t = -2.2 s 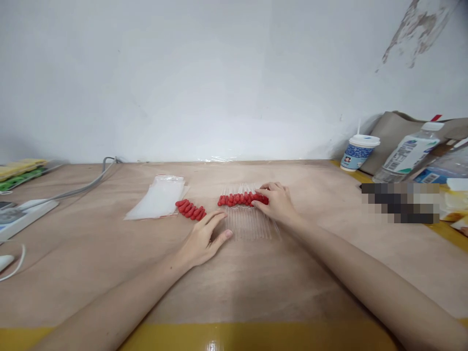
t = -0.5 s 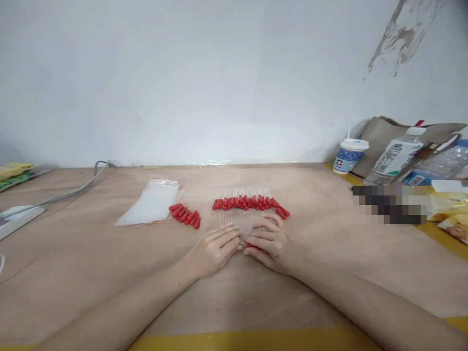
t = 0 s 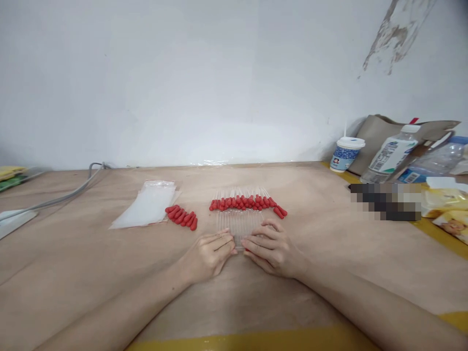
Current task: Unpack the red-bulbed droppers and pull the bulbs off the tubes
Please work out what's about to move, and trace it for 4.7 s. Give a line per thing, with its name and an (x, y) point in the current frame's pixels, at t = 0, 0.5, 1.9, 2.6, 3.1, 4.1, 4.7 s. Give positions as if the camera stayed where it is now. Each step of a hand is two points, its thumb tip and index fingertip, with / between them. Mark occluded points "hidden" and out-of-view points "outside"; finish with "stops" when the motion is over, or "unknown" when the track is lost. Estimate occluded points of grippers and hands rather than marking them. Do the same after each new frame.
red rubber dropper bulb: (247, 253) (248, 253) (283, 206) hidden hidden (284, 207) (284, 207)
clear dropper tube: (236, 250) (235, 252) (214, 233) hidden hidden hidden hidden
red rubber dropper bulb: hidden hidden hidden (265, 200) (266, 189) (246, 238) (245, 248)
clear dropper tube: hidden hidden hidden (261, 192) (252, 185) (236, 239) (235, 248)
left hand: (234, 251)/(238, 248) (231, 254)/(237, 250) (226, 243)/(222, 227) (213, 229)/(217, 221) (215, 233)/(219, 227) (234, 242)/(236, 238) (233, 249)/(239, 246)
right hand: (249, 251)/(242, 247) (252, 252)/(243, 250) (285, 205)/(282, 207) (259, 201)/(260, 198) (272, 189)/(270, 190) (245, 246)/(237, 228) (247, 249)/(240, 245)

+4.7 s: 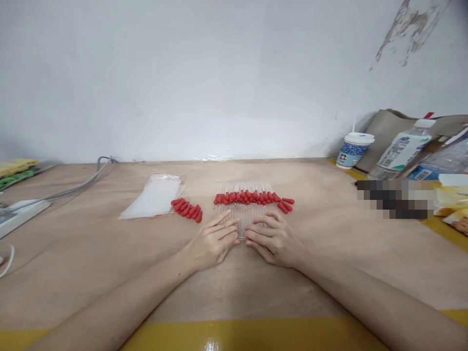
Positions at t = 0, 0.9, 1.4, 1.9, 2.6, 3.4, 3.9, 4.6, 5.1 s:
red rubber dropper bulb: (249, 240) (275, 211) (296, 191) (290, 200) hidden hidden hidden hidden hidden
clear dropper tube: (239, 240) (223, 217) (212, 209) (217, 219) hidden hidden hidden hidden hidden
red rubber dropper bulb: hidden hidden hidden hidden (270, 197) (268, 202) (247, 229) (246, 239) (248, 239)
clear dropper tube: hidden hidden hidden hidden (267, 188) (254, 195) (236, 229) (237, 238) (237, 238)
left hand: (237, 240)/(243, 238) (211, 221)/(220, 214) (209, 217)/(216, 211) (220, 223)/(221, 219) (215, 223)/(222, 214) (218, 223)/(226, 208) (234, 232)/(238, 227) (236, 238)/(239, 235) (234, 240)/(237, 237)
right hand: (251, 241)/(244, 237) (278, 212)/(272, 203) (299, 193)/(299, 190) (291, 200)/(293, 197) (265, 201)/(264, 197) (273, 208)/(267, 201) (263, 232)/(252, 232) (247, 239)/(242, 238) (249, 240)/(245, 238)

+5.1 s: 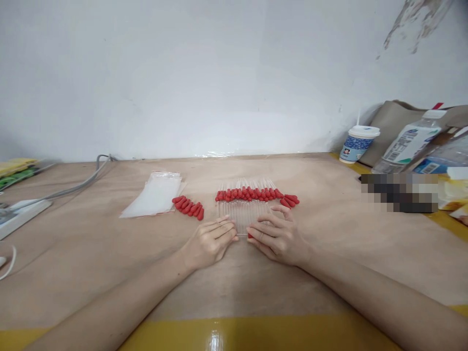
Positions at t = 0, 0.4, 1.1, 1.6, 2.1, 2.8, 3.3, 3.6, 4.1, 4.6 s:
red rubber dropper bulb: (251, 236) (249, 234) (249, 238) (270, 227) (298, 187) (290, 197) hidden hidden hidden hidden
clear dropper tube: (240, 235) (239, 234) (238, 238) (227, 226) (212, 204) (216, 217) hidden hidden hidden hidden
red rubber dropper bulb: hidden hidden hidden hidden hidden hidden (274, 194) (274, 193) (274, 191) (252, 215)
clear dropper tube: hidden hidden hidden hidden hidden hidden (270, 185) (269, 185) (265, 186) (238, 215)
left hand: (237, 237)/(240, 235) (235, 237)/(238, 235) (237, 240)/(239, 239) (222, 231)/(228, 228) (204, 215)/(215, 205) (220, 221)/(226, 210) (222, 225)/(230, 216) (222, 225)/(230, 217) (223, 225)/(231, 217) (224, 219)/(228, 198)
right hand: (252, 237)/(248, 235) (251, 235)/(247, 228) (250, 238)/(247, 235) (268, 232)/(262, 225) (301, 189)/(300, 188) (291, 197)/(294, 193) (272, 196)/(270, 192) (277, 191)/(271, 191) (274, 191)/(270, 192) (264, 217)/(255, 219)

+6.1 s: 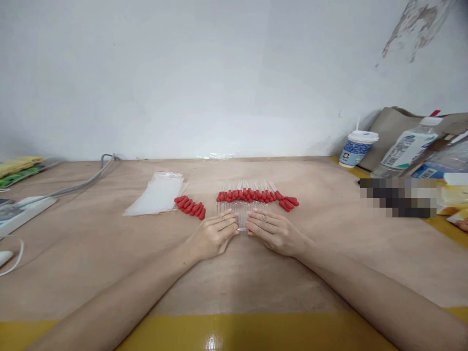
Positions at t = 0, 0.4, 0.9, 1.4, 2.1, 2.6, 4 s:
red rubber dropper bulb: (251, 231) (262, 225) (299, 189) (290, 199) hidden hidden hidden
clear dropper tube: (240, 230) (233, 223) (213, 206) (214, 213) hidden hidden hidden
red rubber dropper bulb: hidden hidden hidden hidden (275, 195) (270, 189) (248, 228)
clear dropper tube: hidden hidden hidden hidden (269, 186) (260, 181) (239, 227)
left hand: (236, 231)/(240, 231) (225, 225)/(230, 223) (206, 211)/(215, 208) (220, 218)/(219, 211) (220, 219)/(224, 213) (220, 220)/(224, 211) (238, 228)/(240, 225)
right hand: (253, 233)/(245, 229) (268, 226)/(255, 222) (300, 192)/(299, 189) (291, 199)/(293, 192) (269, 198)/(270, 196) (275, 189)/(273, 191) (248, 229)/(243, 228)

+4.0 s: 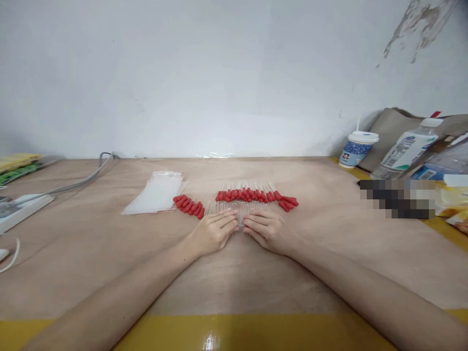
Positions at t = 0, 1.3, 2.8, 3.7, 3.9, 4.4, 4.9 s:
red rubber dropper bulb: (247, 228) (300, 191) hidden hidden hidden hidden hidden
clear dropper tube: (238, 227) (209, 200) hidden hidden hidden hidden hidden
red rubber dropper bulb: hidden hidden (280, 195) (249, 222) (244, 226) (244, 232) (246, 236)
clear dropper tube: hidden hidden (272, 187) (235, 223) (232, 225) (238, 231) (237, 235)
left hand: (237, 228)/(239, 225) (203, 208)/(213, 199) (222, 221)/(226, 213) (228, 224)/(236, 206) (232, 229)/(235, 222) (238, 232)/(243, 227) (234, 236)/(239, 238)
right hand: (247, 229)/(242, 228) (295, 192)/(295, 188) (281, 193)/(279, 193) (261, 222)/(252, 220) (255, 228)/(247, 225) (244, 232)/(238, 229) (248, 238)/(240, 234)

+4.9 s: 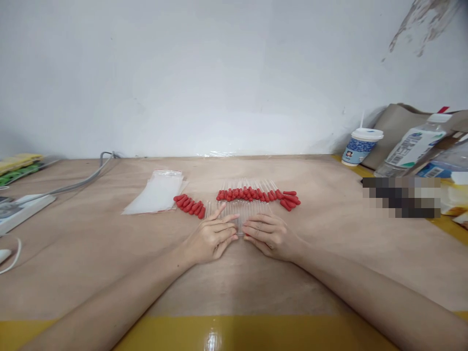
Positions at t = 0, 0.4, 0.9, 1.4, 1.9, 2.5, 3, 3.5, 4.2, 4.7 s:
red rubber dropper bulb: (247, 236) (250, 236) (301, 187) (295, 192) (292, 193) hidden hidden hidden hidden hidden
clear dropper tube: (238, 235) (240, 235) (211, 200) (210, 207) hidden hidden hidden hidden hidden hidden
red rubber dropper bulb: hidden hidden hidden hidden hidden (263, 194) (260, 219) (252, 225) (251, 234) (265, 224)
clear dropper tube: hidden hidden hidden hidden hidden (260, 184) (242, 222) (241, 225) (241, 232) (234, 224)
left hand: (235, 236)/(240, 238) (233, 237)/(240, 236) (207, 209)/(215, 199) (211, 214)/(214, 216) (218, 235)/(223, 210) (217, 226)/(225, 217) (227, 227)/(236, 209) (237, 229)/(241, 222) (241, 234)/(244, 232) (226, 228)/(231, 225)
right hand: (249, 238)/(242, 234) (254, 238)/(246, 235) (298, 188)/(299, 184) (295, 192)/(294, 190) (292, 188)/(290, 192) (262, 189)/(264, 196) (271, 220)/(263, 218) (250, 234)/(246, 219) (254, 235)/(246, 233) (269, 226)/(260, 224)

